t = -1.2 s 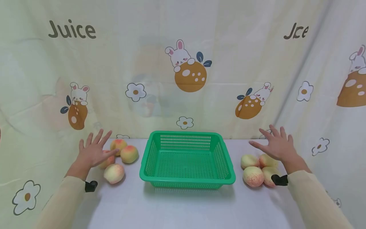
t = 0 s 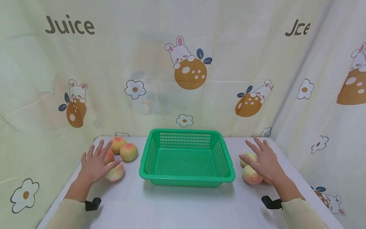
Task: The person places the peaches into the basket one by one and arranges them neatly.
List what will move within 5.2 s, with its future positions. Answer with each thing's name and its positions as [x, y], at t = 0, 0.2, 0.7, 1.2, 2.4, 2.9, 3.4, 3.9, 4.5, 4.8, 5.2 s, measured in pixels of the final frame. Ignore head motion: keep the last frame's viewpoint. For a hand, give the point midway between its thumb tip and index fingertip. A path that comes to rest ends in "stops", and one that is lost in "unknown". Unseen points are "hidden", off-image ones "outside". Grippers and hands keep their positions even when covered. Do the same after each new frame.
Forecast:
pale yellow peach with pink blush: [114, 172] [114, 172] [114, 172] [114, 172] [114, 171] [114, 170] [113, 167] [114, 159] [122, 153] [125, 152] [129, 148]
left hand: [125, 149] [125, 152] [127, 156] [126, 159] [124, 166] [123, 166] [121, 165] [124, 155] [131, 150] [133, 148] [137, 146]
right hand: [248, 148] [245, 150] [242, 157] [237, 160] [234, 165] stops

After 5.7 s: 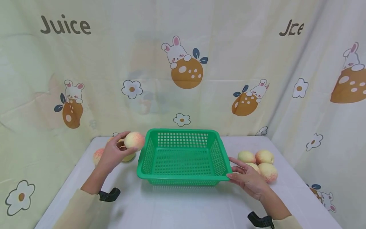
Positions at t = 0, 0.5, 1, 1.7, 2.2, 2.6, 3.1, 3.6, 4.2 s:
pale yellow peach with pink blush: [134, 141] [142, 136] [150, 134] [159, 131] [167, 131] [171, 132] [179, 132] [187, 134] [195, 139]
left hand: [142, 139] [149, 133] [157, 131] [166, 129] [174, 130] [178, 131] [186, 131] [193, 133] [200, 138]

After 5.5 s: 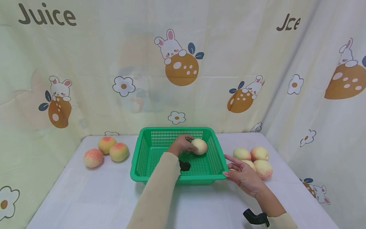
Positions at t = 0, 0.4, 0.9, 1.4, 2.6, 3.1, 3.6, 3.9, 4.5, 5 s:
left hand: [202, 143] [201, 143] [198, 137] [192, 135] [169, 137] [152, 139] [145, 143] [140, 144] [130, 148] [119, 152]

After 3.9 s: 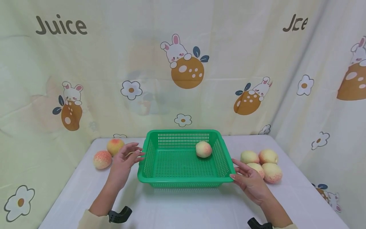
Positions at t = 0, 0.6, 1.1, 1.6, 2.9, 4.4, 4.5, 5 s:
left hand: [147, 146] [137, 150] [127, 154] [116, 152] [96, 148] [110, 152] stops

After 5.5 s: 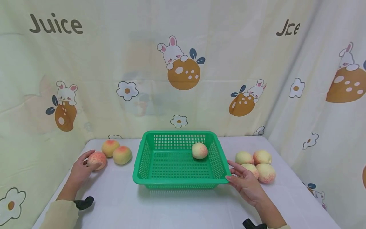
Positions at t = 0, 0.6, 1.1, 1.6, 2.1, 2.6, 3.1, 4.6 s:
reddish pink peach: [97, 161] [94, 161] [94, 160] [94, 159] [98, 155] [104, 151] [111, 148] [132, 136]
left hand: [107, 154] [104, 155] [104, 154] [104, 153] [108, 148] [114, 146] [120, 143] [139, 132]

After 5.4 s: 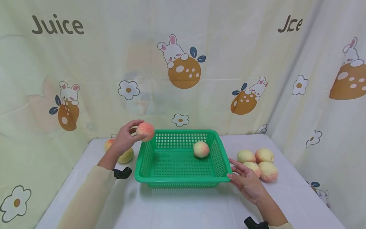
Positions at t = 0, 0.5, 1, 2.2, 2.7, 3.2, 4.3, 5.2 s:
reddish pink peach: [145, 132] [153, 132] [159, 132] [174, 137] [181, 146] [185, 148] [188, 149] [188, 149]
left hand: [153, 127] [161, 128] [168, 128] [181, 133] [188, 140] [192, 143] [188, 141] [186, 137]

